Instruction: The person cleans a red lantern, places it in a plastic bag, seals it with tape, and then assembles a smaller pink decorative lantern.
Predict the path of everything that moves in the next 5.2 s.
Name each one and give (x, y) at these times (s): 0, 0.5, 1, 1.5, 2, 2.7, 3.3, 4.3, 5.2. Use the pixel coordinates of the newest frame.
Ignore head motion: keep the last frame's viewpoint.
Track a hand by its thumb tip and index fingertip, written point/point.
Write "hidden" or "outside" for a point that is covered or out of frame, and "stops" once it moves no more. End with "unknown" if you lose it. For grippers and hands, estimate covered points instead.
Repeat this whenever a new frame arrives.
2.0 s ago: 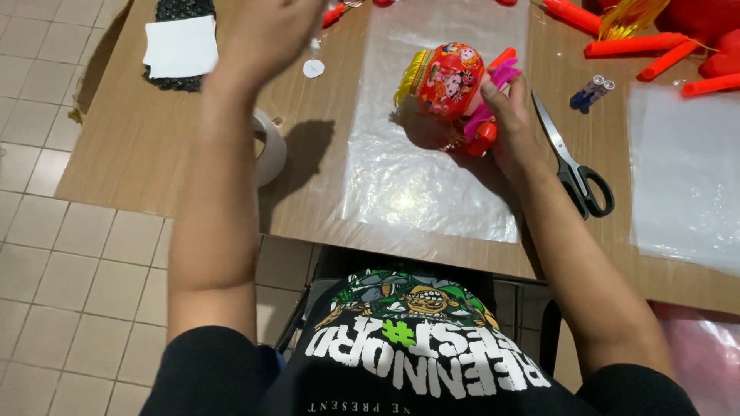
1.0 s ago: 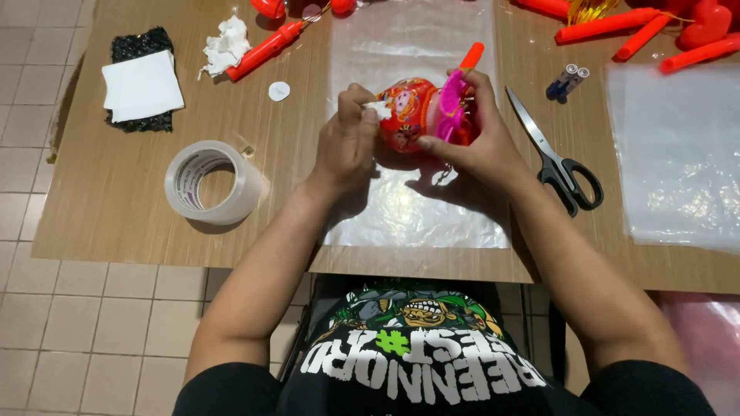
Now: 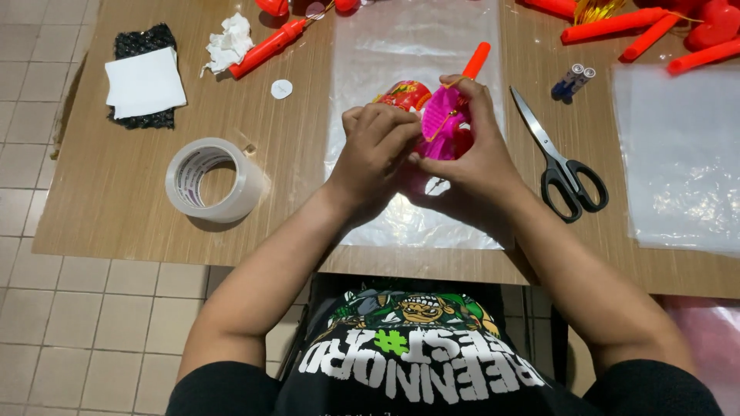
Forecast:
red lantern with pink top, yellow fringe and stick handle: (413, 111) (427, 92) (393, 133) (391, 133) (395, 133) (404, 136) (395, 125) stops
small crumpled white tissue wad: (387, 103) (391, 100) (386, 104) (376, 97) (366, 103) (365, 101) (365, 100) (353, 101) (369, 96)
left hand: (421, 149)/(423, 131) (383, 104)/(385, 104) (377, 98)/(378, 96) (371, 94)/(370, 94) (369, 97)/(367, 96) (403, 127)/(406, 118) (363, 95)/(362, 104) (358, 92)/(356, 97) (365, 94)/(364, 95)
right hand: (414, 159)/(441, 84) (434, 128)/(484, 58) (405, 180)/(413, 102) (404, 177)/(410, 96) (422, 150)/(425, 96) (404, 164)/(434, 85) (418, 151)/(443, 82) (410, 172)/(414, 105) (410, 177)/(426, 97)

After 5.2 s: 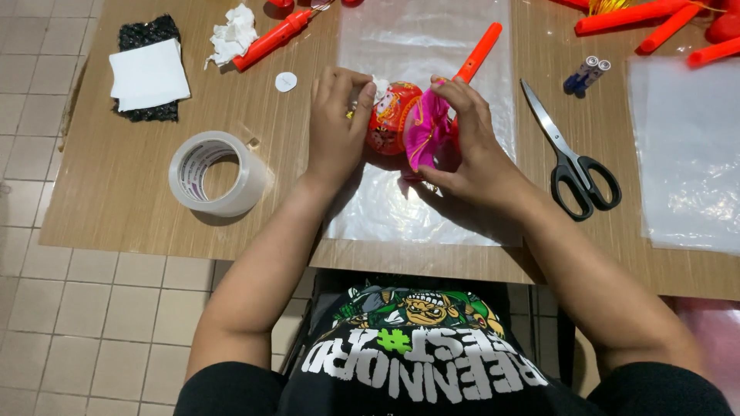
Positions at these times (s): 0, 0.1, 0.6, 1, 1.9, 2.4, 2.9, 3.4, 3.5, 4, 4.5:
red lantern with pink top, yellow fringe and stick handle: (395, 119) (396, 117) (407, 124) (410, 119) (408, 125) (405, 139) (396, 135) (408, 140) (402, 138) (398, 140) (405, 148)
small crumpled white tissue wad: (375, 89) (372, 92) (379, 98) (399, 109) (382, 105) (393, 118) (366, 106) (399, 124) (393, 115) (371, 104) (396, 129)
left hand: (371, 87)/(370, 88) (367, 86)/(366, 90) (376, 91)/(376, 95) (393, 104)/(393, 98) (384, 96)/(379, 99) (405, 112)/(403, 107) (378, 94)/(375, 97) (414, 121)/(413, 113) (401, 109)/(399, 104) (376, 90)/(374, 102) (405, 120)/(408, 119)
right hand: (415, 173)/(433, 90) (412, 176)/(443, 78) (428, 145)/(446, 100) (421, 171)/(426, 93) (417, 182)/(451, 88) (418, 185)/(424, 99) (414, 205)/(418, 107) (418, 182)/(432, 86) (418, 180)/(432, 88) (419, 204)/(439, 84) (412, 198)/(420, 108)

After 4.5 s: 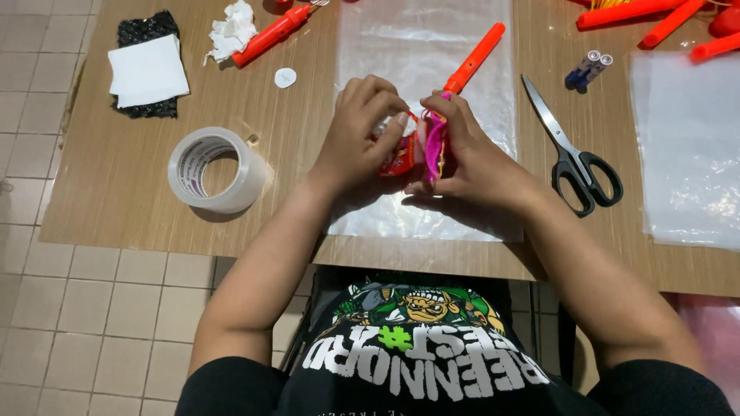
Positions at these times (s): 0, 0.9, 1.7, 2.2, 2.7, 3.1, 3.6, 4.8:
red lantern with pink top, yellow fringe and stick handle: (404, 144) (411, 134) (396, 124) (406, 119) (390, 122) (387, 125) (402, 140) (413, 143)
small crumpled white tissue wad: (394, 125) hidden (369, 95) (368, 98) (368, 101) (362, 98) (396, 128) (410, 127)
left hand: (403, 116)/(406, 114) (421, 121)/(420, 115) (373, 87)/(377, 88) (423, 127)/(420, 123) (382, 91)/(373, 93) (374, 88)/(366, 93) (416, 127)/(411, 120) (412, 124)/(411, 119)
right hand: (410, 194)/(418, 104) (419, 187)/(427, 94) (415, 179)/(432, 80) (411, 183)/(434, 80) (407, 188)/(416, 92) (415, 174)/(436, 75) (413, 183)/(426, 82) (418, 170)/(445, 64)

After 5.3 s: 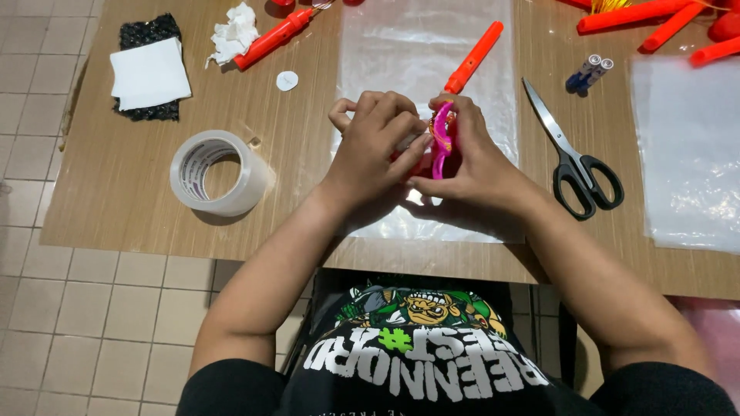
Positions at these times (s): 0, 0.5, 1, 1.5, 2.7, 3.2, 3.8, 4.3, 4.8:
red lantern with pink top, yellow fringe and stick handle: (416, 146) (403, 133) (413, 141) (444, 99) (456, 107) (472, 123) (448, 133) (453, 130) (426, 132)
small crumpled white tissue wad: (414, 139) (372, 109) (407, 120) (356, 81) (403, 117) (405, 114) (401, 113) (401, 122) (365, 99)
left hand: (426, 137)/(420, 131) (385, 96)/(375, 108) (418, 116)/(417, 112) (352, 74)/(351, 70) (402, 123)/(400, 112) (405, 127)/(405, 116) (402, 129)/(401, 114) (407, 131)/(407, 108) (369, 97)/(373, 81)
right hand: (410, 193)/(435, 108) (412, 181)/(435, 102) (413, 180)/(425, 105) (459, 126)/(478, 65) (493, 81)/(457, 65) (505, 83)/(448, 73) (476, 101)/(435, 82) (491, 85)/(451, 78) (477, 208)/(435, 136)

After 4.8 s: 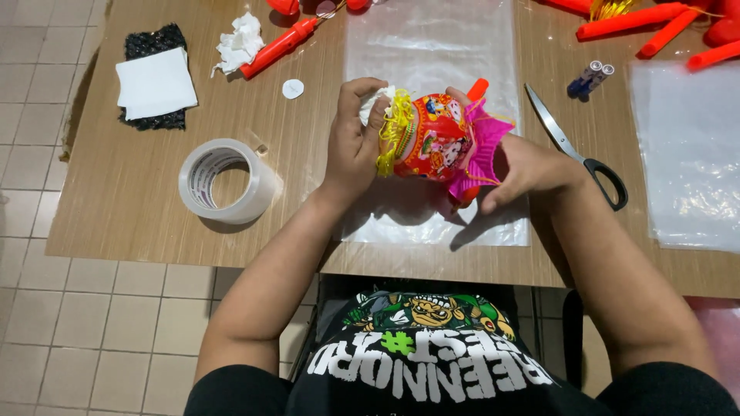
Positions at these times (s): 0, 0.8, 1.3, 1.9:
red lantern with pink top, yellow fringe and stick handle: (435, 138) (436, 183) (436, 191) (414, 120)
small crumpled white tissue wad: (375, 105) (417, 131) (415, 144) (357, 104)
left hand: (379, 104)/(383, 88) (419, 142)/(425, 119) (425, 151)/(420, 137) (374, 95)/(359, 102)
right hand: (486, 212)/(442, 141) (474, 155)/(460, 161) (475, 144)/(455, 162) (459, 177)/(470, 76)

